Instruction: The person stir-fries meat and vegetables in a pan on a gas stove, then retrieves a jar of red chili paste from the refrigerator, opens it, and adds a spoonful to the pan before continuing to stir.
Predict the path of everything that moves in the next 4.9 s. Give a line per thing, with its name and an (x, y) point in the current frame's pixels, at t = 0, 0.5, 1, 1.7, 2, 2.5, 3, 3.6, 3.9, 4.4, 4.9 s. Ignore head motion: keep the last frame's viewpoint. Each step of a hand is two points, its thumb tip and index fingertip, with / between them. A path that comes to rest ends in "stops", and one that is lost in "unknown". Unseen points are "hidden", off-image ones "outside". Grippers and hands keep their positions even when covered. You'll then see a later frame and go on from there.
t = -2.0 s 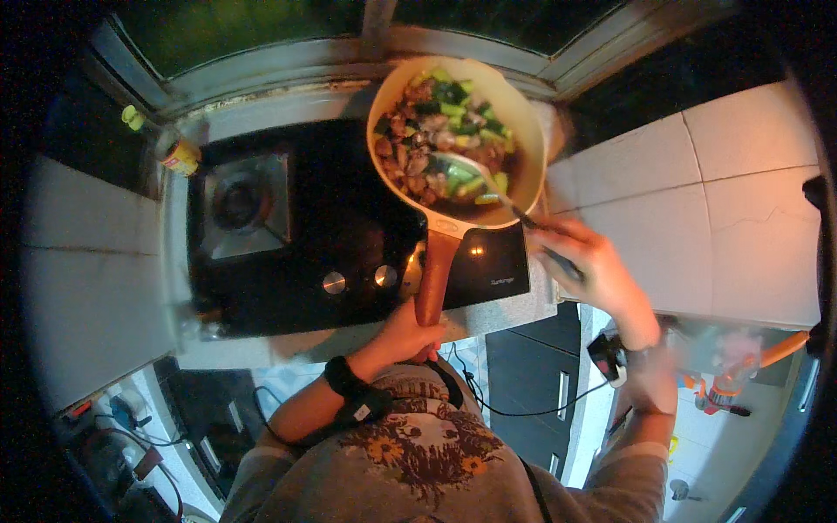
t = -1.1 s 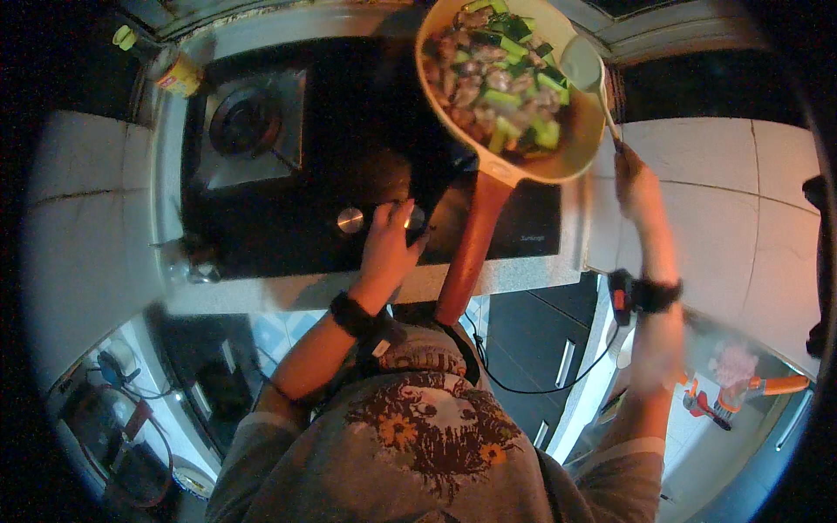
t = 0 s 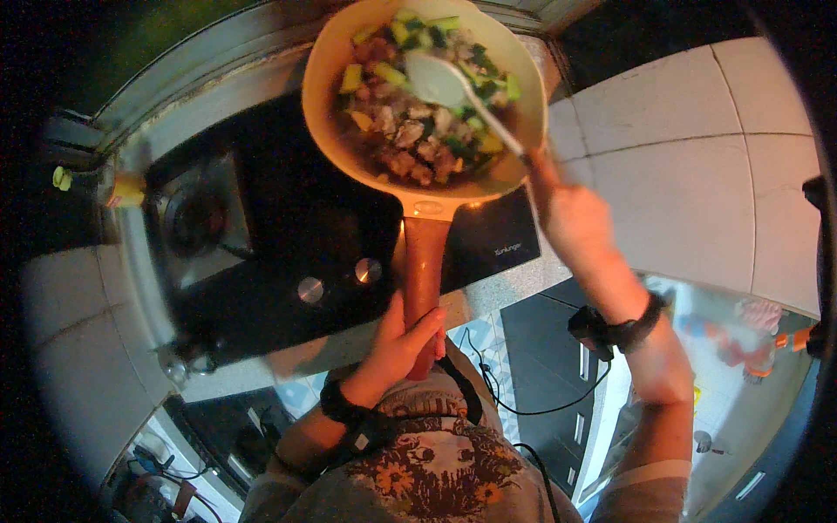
pale spatula with dark handle: (494, 124) (580, 94) (486, 81) (479, 27) (437, 67) (588, 185) (481, 117) (554, 113) (497, 90) (575, 80) (448, 10)
left hand: (442, 312)/(434, 298) (452, 325)/(438, 304) (452, 327)/(438, 297) (449, 326)/(435, 301) (449, 324)/(436, 286) (448, 319)/(437, 282) (451, 319)/(434, 299) (450, 318)/(433, 298) (450, 318)/(433, 298) (448, 318)/(435, 282) (448, 325)/(432, 293)
right hand: (545, 191)/(537, 152) (623, 105)/(637, 126) (522, 99)/(518, 97) (532, 33)/(525, 33) (527, 78)/(517, 74) (677, 231)/(664, 197) (525, 167)/(520, 147) (599, 110)/(611, 121) (534, 110)/(534, 109) (632, 98)/(618, 84) (492, 13)/(499, 21)

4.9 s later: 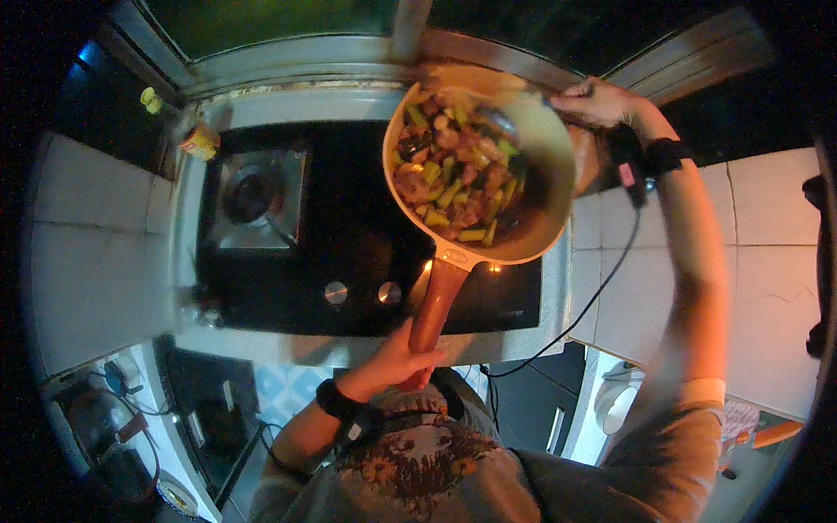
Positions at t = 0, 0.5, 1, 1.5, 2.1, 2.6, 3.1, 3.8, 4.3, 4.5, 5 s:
pale spatula with dark handle: (521, 94) (541, 226) (527, 231) (600, 194) (534, 141) (533, 216) (507, 241) (472, 191) (591, 165) (561, 159) (569, 135)
right hand: (554, 107)/(558, 113) (607, 257)/(606, 240) (558, 274)/(561, 260) (635, 220)/(646, 230) (554, 159)/(554, 150) (586, 273)/(588, 256) (545, 295)/(542, 266) (511, 256)/(509, 229) (626, 180)/(630, 191) (593, 174)/(592, 181) (622, 157)/(617, 148)

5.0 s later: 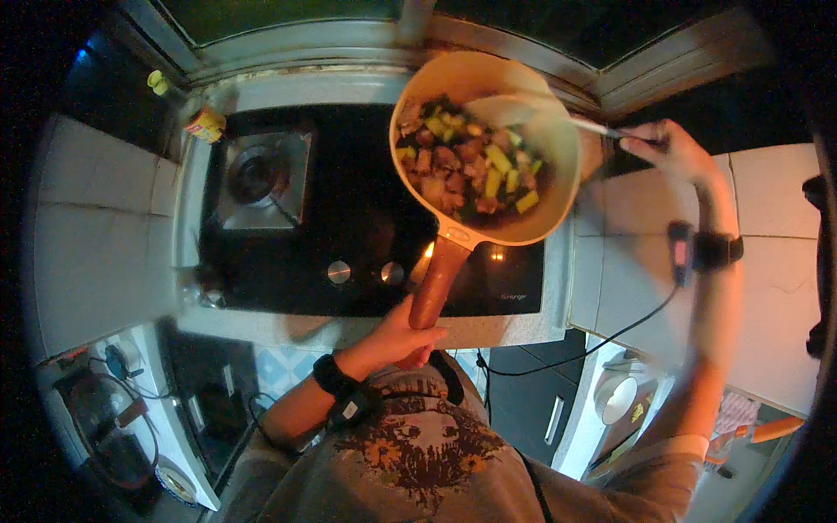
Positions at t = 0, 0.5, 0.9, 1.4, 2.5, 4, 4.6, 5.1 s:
pale spatula with dark handle: (575, 122) (511, 163) (585, 256) (551, 173) (506, 164) (595, 173) (531, 154) (603, 159)
right hand: (628, 145)/(623, 136) (574, 196)/(581, 197) (651, 305)/(643, 278) (595, 228)/(596, 219) (565, 214)/(559, 201) (635, 204)/(640, 206) (552, 174)/(560, 176) (649, 175)/(645, 166)

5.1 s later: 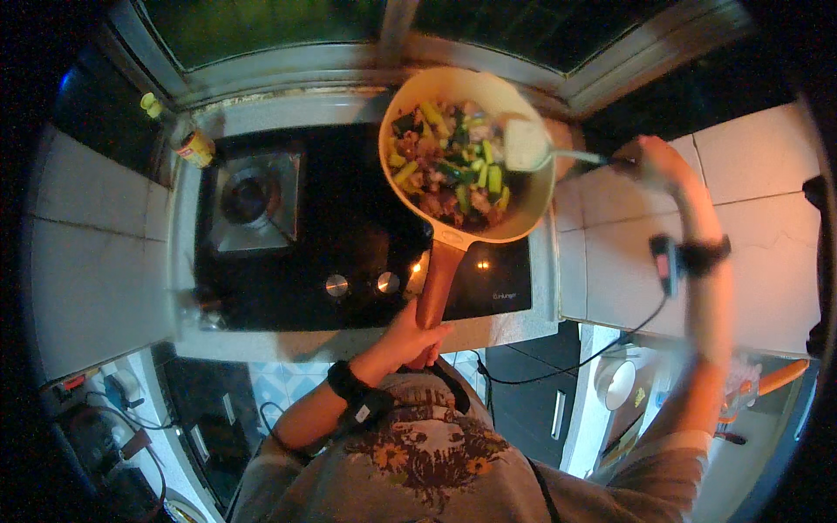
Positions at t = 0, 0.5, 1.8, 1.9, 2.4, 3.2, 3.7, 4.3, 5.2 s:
pale spatula with dark handle: (575, 156) (486, 130) (498, 236) (474, 198) (568, 165) (500, 170) (491, 207) (530, 171) (513, 195)
right hand: (620, 165)/(615, 158) (525, 146)/(527, 144) (541, 265)/(539, 252) (502, 235)/(503, 220) (583, 159)/(598, 175) (553, 229)/(554, 214) (520, 255)/(535, 258) (549, 215)/(554, 223) (543, 240)/(560, 249)

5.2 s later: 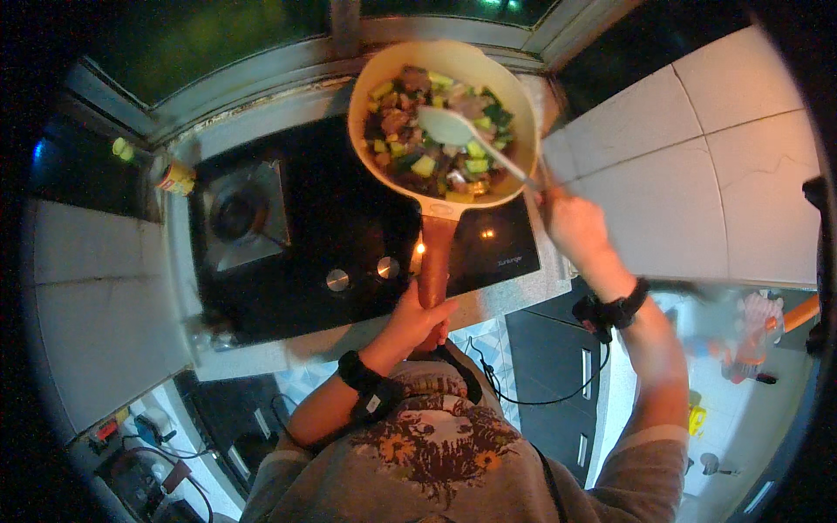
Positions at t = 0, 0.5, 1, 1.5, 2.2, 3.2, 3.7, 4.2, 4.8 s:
pale spatula with dark handle: (497, 157) (464, 138) (559, 196) (502, 125) (513, 108) (482, 62) (490, 161) (498, 162) (437, 122)
left hand: (456, 306)/(444, 277) (456, 304)/(444, 278) (456, 303)/(446, 276) (459, 304)/(445, 288) (462, 303)/(448, 288) (459, 305)/(447, 283) (462, 300)/(448, 281) (472, 299)/(456, 284) (477, 300)/(462, 283)
right hand: (536, 197)/(556, 204) (500, 184)/(513, 185) (623, 221)/(630, 218) (567, 150)/(564, 146) (547, 106)/(560, 119) (507, 60)/(519, 64) (565, 175)/(568, 166) (540, 190)/(550, 192) (461, 117)/(479, 119)

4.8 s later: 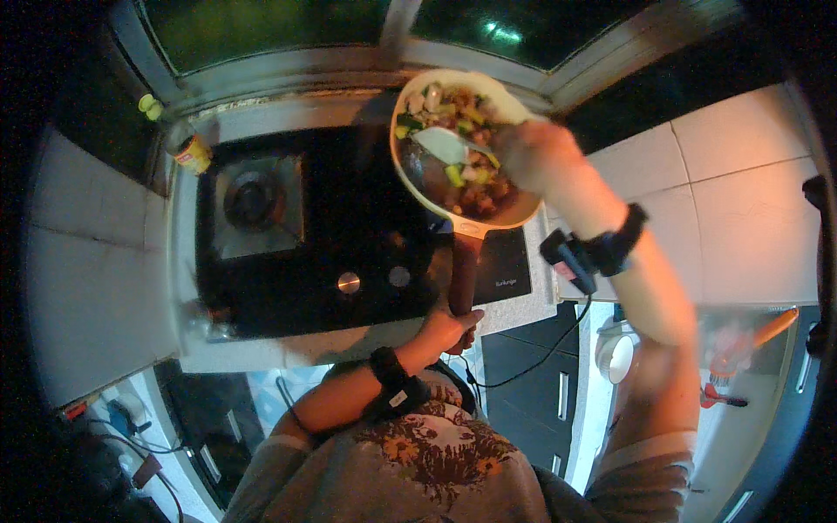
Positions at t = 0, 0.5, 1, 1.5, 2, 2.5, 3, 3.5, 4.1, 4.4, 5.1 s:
pale spatula with dark handle: (476, 149) (548, 162) (512, 156) (555, 135) (475, 141) (560, 223) (515, 162) (533, 140) (512, 183) (494, 239) (541, 154)
right hand: (500, 149)/(511, 153) (575, 161)/(590, 169) (542, 181)/(553, 180) (585, 148)/(586, 145) (523, 151)/(523, 150) (609, 236)/(610, 235) (557, 183)/(556, 175) (563, 149)/(583, 157) (556, 223)/(553, 202) (548, 289)/(540, 258) (565, 206)/(559, 177)

